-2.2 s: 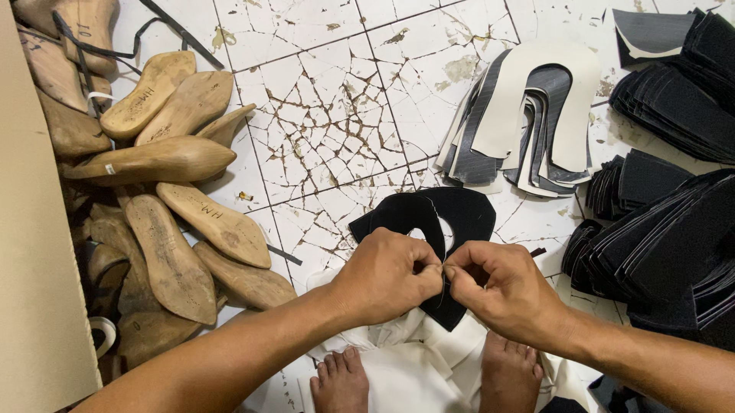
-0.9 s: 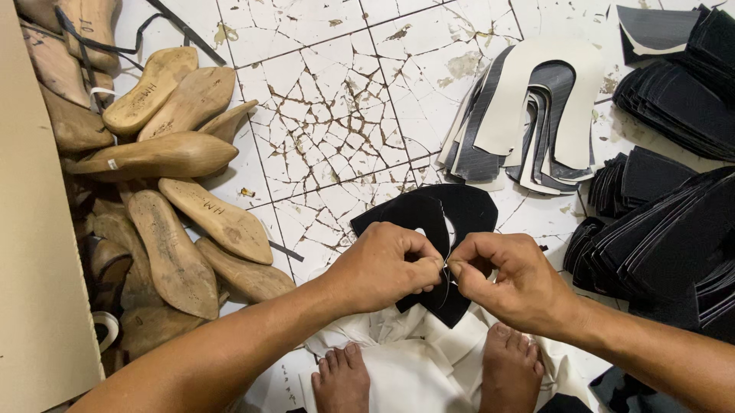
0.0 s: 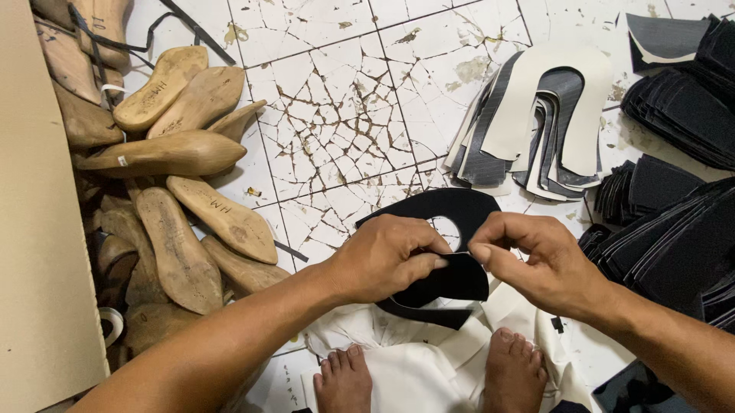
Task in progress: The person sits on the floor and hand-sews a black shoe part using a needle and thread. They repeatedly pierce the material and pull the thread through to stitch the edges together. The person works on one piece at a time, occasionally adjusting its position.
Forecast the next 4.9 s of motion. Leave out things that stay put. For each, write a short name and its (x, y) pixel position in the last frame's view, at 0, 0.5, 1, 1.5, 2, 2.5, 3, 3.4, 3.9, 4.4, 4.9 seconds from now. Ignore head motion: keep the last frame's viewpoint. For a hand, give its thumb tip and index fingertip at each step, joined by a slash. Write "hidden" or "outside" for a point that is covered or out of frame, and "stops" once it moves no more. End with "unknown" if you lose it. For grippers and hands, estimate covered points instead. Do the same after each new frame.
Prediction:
black U-shaped shoe upper: (442, 287) (432, 295) (445, 256) (444, 249) (388, 287) (442, 274) (437, 232) (437, 231) (432, 240) (437, 251) (438, 243)
left hand: (440, 266)/(444, 256) (449, 257)/(446, 252) (433, 241)/(433, 206) (421, 249)/(417, 233) (440, 259)/(438, 246) (435, 261)/(432, 227) (389, 232)/(395, 220) (388, 225)/(398, 216) (410, 237)/(419, 227) (407, 250)/(417, 242) (435, 250)/(433, 236)
right hand: (476, 254)/(475, 263) (490, 229)/(472, 238) (473, 250)/(469, 251) (505, 216)/(503, 215) (453, 270)/(454, 251) (487, 236)/(486, 220) (484, 272)/(473, 264) (477, 268)/(468, 255) (457, 262)/(459, 247) (455, 274)/(459, 243) (461, 264)/(460, 247)

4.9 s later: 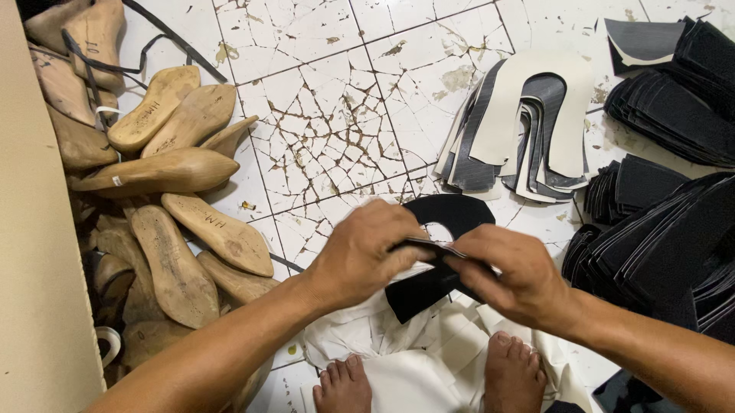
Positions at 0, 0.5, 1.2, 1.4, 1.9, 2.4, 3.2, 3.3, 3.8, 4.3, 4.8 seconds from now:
black U-shaped shoe upper: (430, 249) (410, 275) (439, 266) (435, 268) (430, 271) (427, 273) (422, 275) (424, 275) (419, 282) (423, 285) (426, 287)
left hand: (427, 257)/(424, 243) (390, 215)/(375, 173) (429, 247)/(433, 209) (442, 241)/(432, 192) (435, 233)/(436, 214) (435, 234)/(439, 217) (431, 246)/(434, 229) (430, 245)/(434, 229) (425, 248)/(431, 221) (424, 255)/(426, 229) (429, 252)/(428, 227)
right hand: (453, 269)/(452, 252) (448, 325)/(436, 308) (463, 249)/(460, 258) (454, 253)/(450, 259) (460, 237)/(445, 244) (460, 242)/(447, 250) (455, 248)/(449, 258) (452, 252)/(455, 264) (447, 260)/(441, 265) (445, 254)/(439, 263) (453, 249)/(442, 259)

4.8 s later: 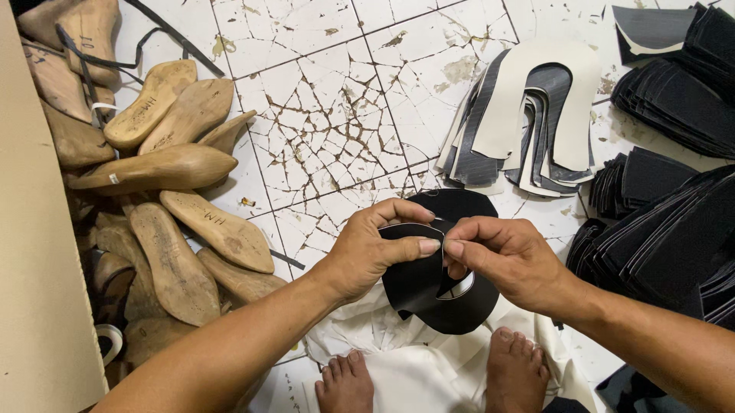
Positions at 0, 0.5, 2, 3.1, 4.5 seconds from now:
left hand: (430, 249)/(430, 223) (433, 247)/(431, 224) (436, 257)/(436, 234) (437, 257)/(442, 241) (437, 255)/(442, 241)
right hand: (455, 246)/(444, 255) (458, 247)/(447, 256) (462, 253)/(454, 263) stops

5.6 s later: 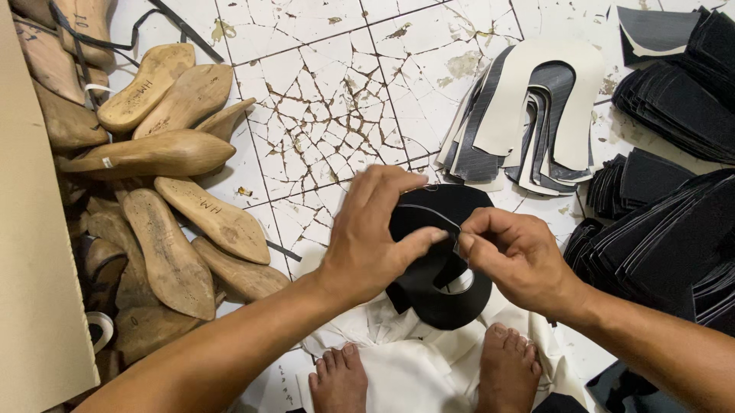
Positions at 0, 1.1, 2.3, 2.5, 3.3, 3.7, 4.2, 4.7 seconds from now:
black U-shaped shoe upper: (431, 270) (434, 287) (436, 284) (435, 287) (430, 280) (433, 281) (449, 282) (443, 291)
left hand: (431, 232)/(416, 187) (444, 248)/(429, 247) (437, 254)/(429, 255) (441, 254)/(431, 254) (431, 241)/(426, 243) (434, 241)/(427, 244) (435, 246)/(425, 248) (433, 249)/(426, 253)
right hand: (466, 243)/(464, 253) (459, 244)/(458, 246) (454, 256)/(455, 258) (454, 257)/(454, 257) (451, 250)/(448, 245) (453, 245)/(450, 238) (451, 247)/(447, 239) (452, 251)/(449, 246)

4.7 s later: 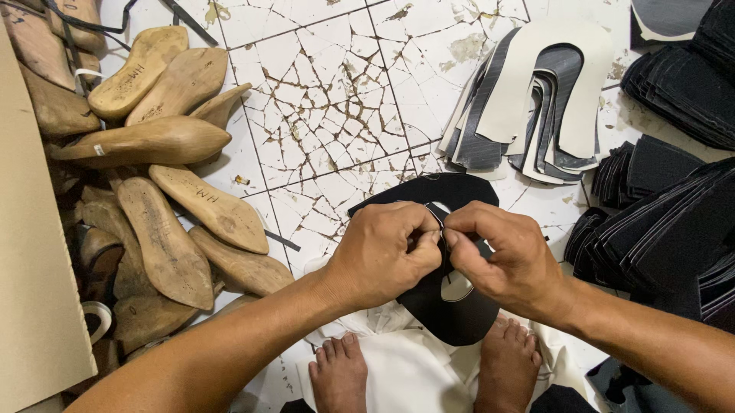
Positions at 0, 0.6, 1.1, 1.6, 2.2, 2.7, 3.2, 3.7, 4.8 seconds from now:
black U-shaped shoe upper: (443, 281) (442, 285) (442, 285) (442, 285) (446, 283) (445, 268) (422, 252) (450, 203) (443, 225)
left hand: (434, 239)/(426, 243) (434, 239)/(426, 240) (434, 242)/(425, 245) (431, 245)/(424, 244) (430, 256)/(426, 256) (435, 240)/(433, 245) (420, 247)/(413, 250) (416, 282)/(429, 204) (416, 164)/(436, 167)
right hand: (453, 241)/(450, 236) (452, 239)/(452, 235) (453, 248)/(452, 243) (452, 244)/(451, 242) (456, 251)/(454, 254) (460, 252)/(456, 253) (456, 247)/(454, 228) (490, 195)/(490, 176) (415, 372)/(401, 355)

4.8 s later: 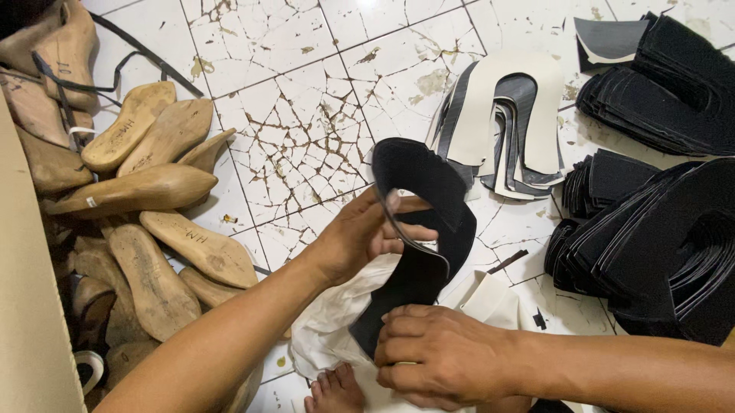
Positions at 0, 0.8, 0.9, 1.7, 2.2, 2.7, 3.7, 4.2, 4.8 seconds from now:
black U-shaped shoe upper: (423, 247) (422, 224) (419, 224) (456, 210) stops
black U-shaped shoe upper: (680, 224) (680, 224) (680, 224) (680, 224) (700, 223) (480, 277) (408, 267) (427, 268) (411, 283)
left hand: (391, 192)/(413, 192) (357, 253)/(367, 261) (363, 265)/(367, 260) (338, 238)/(329, 213) (354, 240)/(350, 215) (428, 312)/(470, 272) (430, 259)/(417, 249) (429, 260)/(431, 255) (433, 272)/(432, 265)
right hand: (406, 395)/(390, 379) (462, 210)/(467, 205) (456, 212)/(463, 208) (632, 215)/(705, 186) (641, 233)/(679, 187) (475, 244)/(467, 240) (440, 256)/(434, 258) (456, 268)/(442, 269) (458, 277)/(444, 281)

